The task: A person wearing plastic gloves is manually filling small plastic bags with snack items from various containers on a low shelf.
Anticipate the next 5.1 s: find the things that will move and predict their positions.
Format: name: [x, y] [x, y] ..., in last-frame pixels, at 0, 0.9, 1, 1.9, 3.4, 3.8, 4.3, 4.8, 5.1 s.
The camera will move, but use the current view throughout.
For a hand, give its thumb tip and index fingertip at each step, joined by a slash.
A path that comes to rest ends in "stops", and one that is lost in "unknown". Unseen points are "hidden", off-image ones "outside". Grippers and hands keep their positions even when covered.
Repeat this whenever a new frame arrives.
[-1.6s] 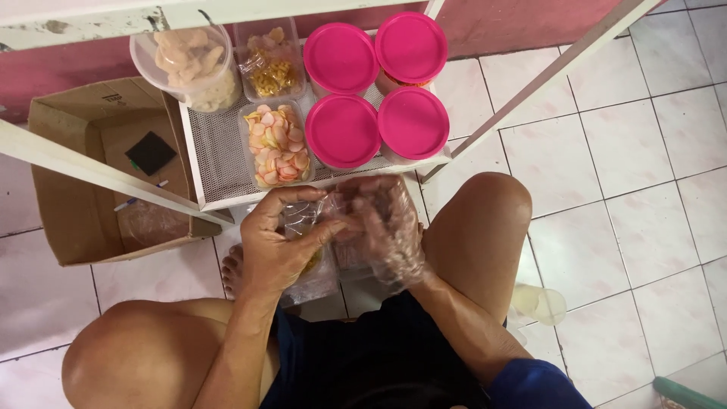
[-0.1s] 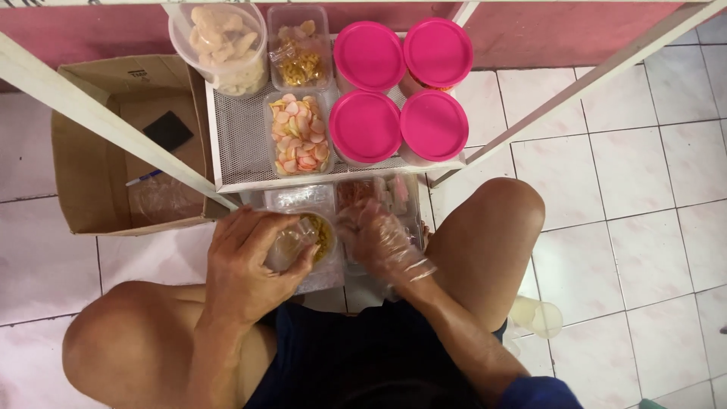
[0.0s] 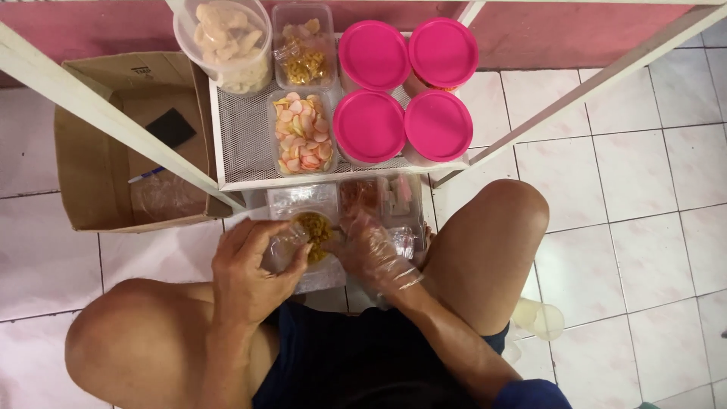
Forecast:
small clear plastic bag: [285, 245] [288, 238] [287, 237] [284, 239] [309, 245] [308, 247] [281, 243] [273, 239] [275, 238]
left hand: [307, 244]/[290, 225] [301, 238]/[287, 223] [305, 239]/[289, 222] [302, 236]/[286, 223] [328, 240]/[316, 225] [333, 244]/[317, 222] [301, 232]/[278, 213] [292, 227]/[268, 209] [292, 226]/[271, 210]
right hand: [321, 243]/[337, 227] [338, 224]/[337, 222] [336, 227]/[335, 226] [342, 228]/[338, 229] [333, 224]/[332, 220] [335, 227]/[329, 228] [364, 221]/[358, 219] [320, 221]/[334, 229] [337, 218]/[335, 217]

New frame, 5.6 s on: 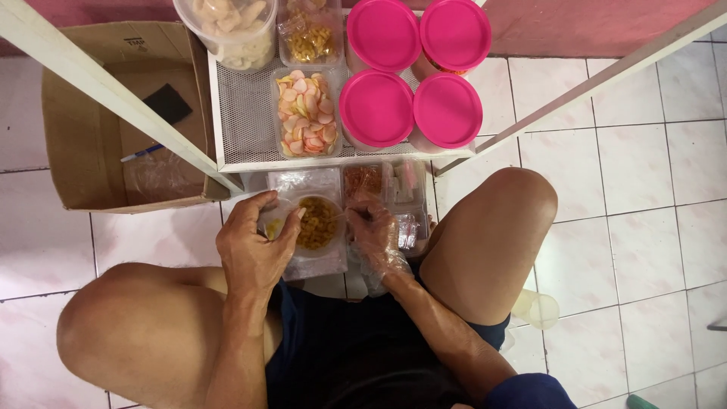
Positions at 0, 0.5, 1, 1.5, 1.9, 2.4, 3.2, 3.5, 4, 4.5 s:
small clear plastic bag: [277, 220] [276, 221] [296, 222] [304, 227] [287, 223] [281, 223] stops
clear plastic spoon: [337, 214] [334, 217] [365, 193] [338, 215] [335, 207] [337, 213] [340, 224] [342, 221] stops
left hand: [298, 210]/[273, 193] [297, 211]/[272, 194] [314, 220]/[295, 195] [326, 224]/[307, 201] [304, 215]/[283, 194] stops
right hand: [344, 209]/[343, 210] [347, 209]/[348, 213] [393, 182]/[395, 184] [350, 210]/[347, 212] [358, 199]/[358, 202] [344, 207]/[345, 205] [352, 213]/[350, 217] [357, 210]/[358, 214] [356, 208]/[358, 209] [360, 203]/[361, 206]

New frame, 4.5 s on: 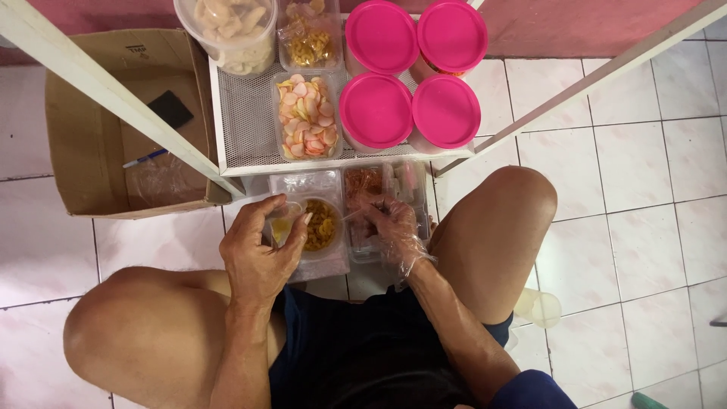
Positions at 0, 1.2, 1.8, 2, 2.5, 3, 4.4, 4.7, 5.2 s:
clear plastic spoon: [345, 217] [341, 215] [336, 222] [339, 220] [339, 218] [333, 228] [339, 218] stops
right hand: [361, 203]/[362, 205] [340, 215]/[340, 214] [337, 224]/[337, 222] [346, 221]/[344, 221] [346, 219]/[344, 219] [333, 228]/[334, 228] [342, 222]/[340, 223] [345, 221]/[342, 223] [359, 210]/[360, 210]

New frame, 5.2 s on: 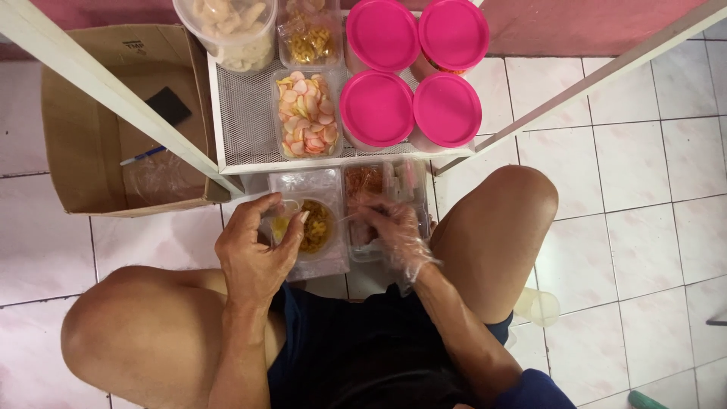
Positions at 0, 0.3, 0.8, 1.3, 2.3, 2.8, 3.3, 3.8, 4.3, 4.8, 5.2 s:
small clear plastic bag: [282, 220] [294, 222] [301, 224] [289, 223] stops
clear plastic spoon: [341, 219] [368, 195] [335, 207] [339, 212] [339, 220] [338, 222] [340, 222] [340, 215] [340, 217] stops
left hand: [303, 215]/[278, 195] [314, 220]/[291, 197] [322, 223]/[301, 203] [309, 217]/[287, 197] [307, 219]/[285, 201] stops
right hand: [359, 208]/[360, 208] [398, 182]/[399, 183] [356, 193]/[354, 191] [352, 209]/[349, 208] [344, 219]/[342, 221] [350, 213]/[350, 215] [350, 215]/[351, 217] [339, 212]/[344, 217] [344, 215]/[343, 216] stops

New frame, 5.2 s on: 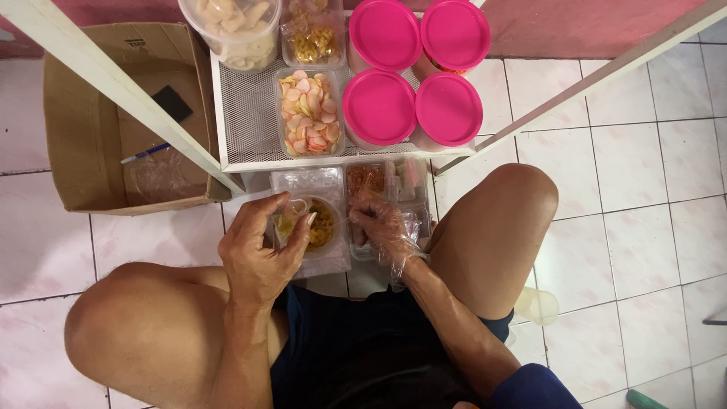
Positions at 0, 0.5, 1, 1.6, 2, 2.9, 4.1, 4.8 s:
small clear plastic bag: [290, 218] [288, 219] [289, 220] [305, 221] [310, 223] [295, 244] [284, 249] [282, 248]
clear plastic spoon: [341, 219] [341, 219] [342, 214] [335, 202] [322, 211] [321, 246] [336, 211] [336, 216]
left hand: [307, 214]/[285, 196] [306, 214]/[284, 196] [308, 215]/[286, 197] [324, 218]/[304, 198] [324, 218]/[313, 207] [267, 239]/[292, 217] [259, 242]/[269, 242] [258, 243]/[266, 241]
right hand: [348, 214]/[348, 216] [352, 213]/[354, 215] [364, 202]/[361, 203] [346, 191]/[346, 191] [318, 213]/[316, 215] [337, 239]/[335, 240] [338, 207]/[340, 206] [339, 217]/[344, 217]

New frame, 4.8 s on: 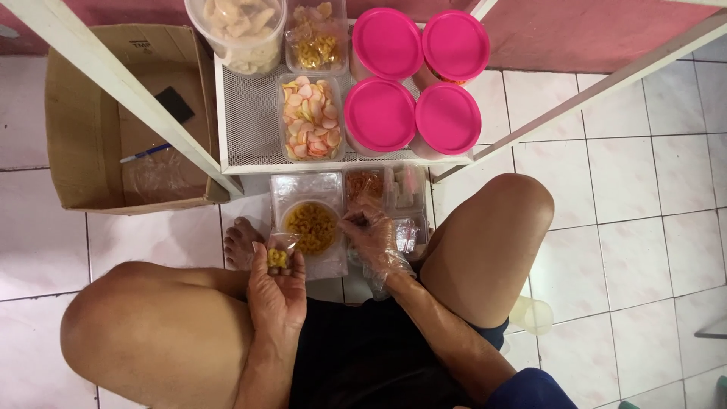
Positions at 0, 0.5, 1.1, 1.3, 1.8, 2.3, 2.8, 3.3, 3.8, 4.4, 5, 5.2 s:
small clear plastic bag: [281, 251] [278, 253] [284, 257] [287, 256] [294, 254] [290, 252] [311, 224] [382, 163] [399, 71] [400, 96] [394, 122] [394, 123]
left hand: [257, 245]/[265, 243] [254, 244]/[259, 243] [264, 241]/[267, 245] [270, 240]/[269, 243] [281, 240]/[277, 233] [267, 243]/[279, 235] [304, 236]/[298, 214] [389, 185]/[376, 152] [403, 79]/[394, 72] [406, 94]/[396, 72] [388, 107]/[380, 94] [385, 102]/[376, 87]
right hand: [338, 221]/[343, 222] [345, 221]/[347, 223] [370, 204]/[377, 206] [362, 202]/[368, 205] [349, 206]/[356, 208] [348, 213]/[350, 218] [350, 218]/[351, 198] [398, 141]/[402, 128] [400, 102]/[420, 53] [394, 109]/[409, 77] [396, 106]/[400, 98] [403, 95]/[401, 102]

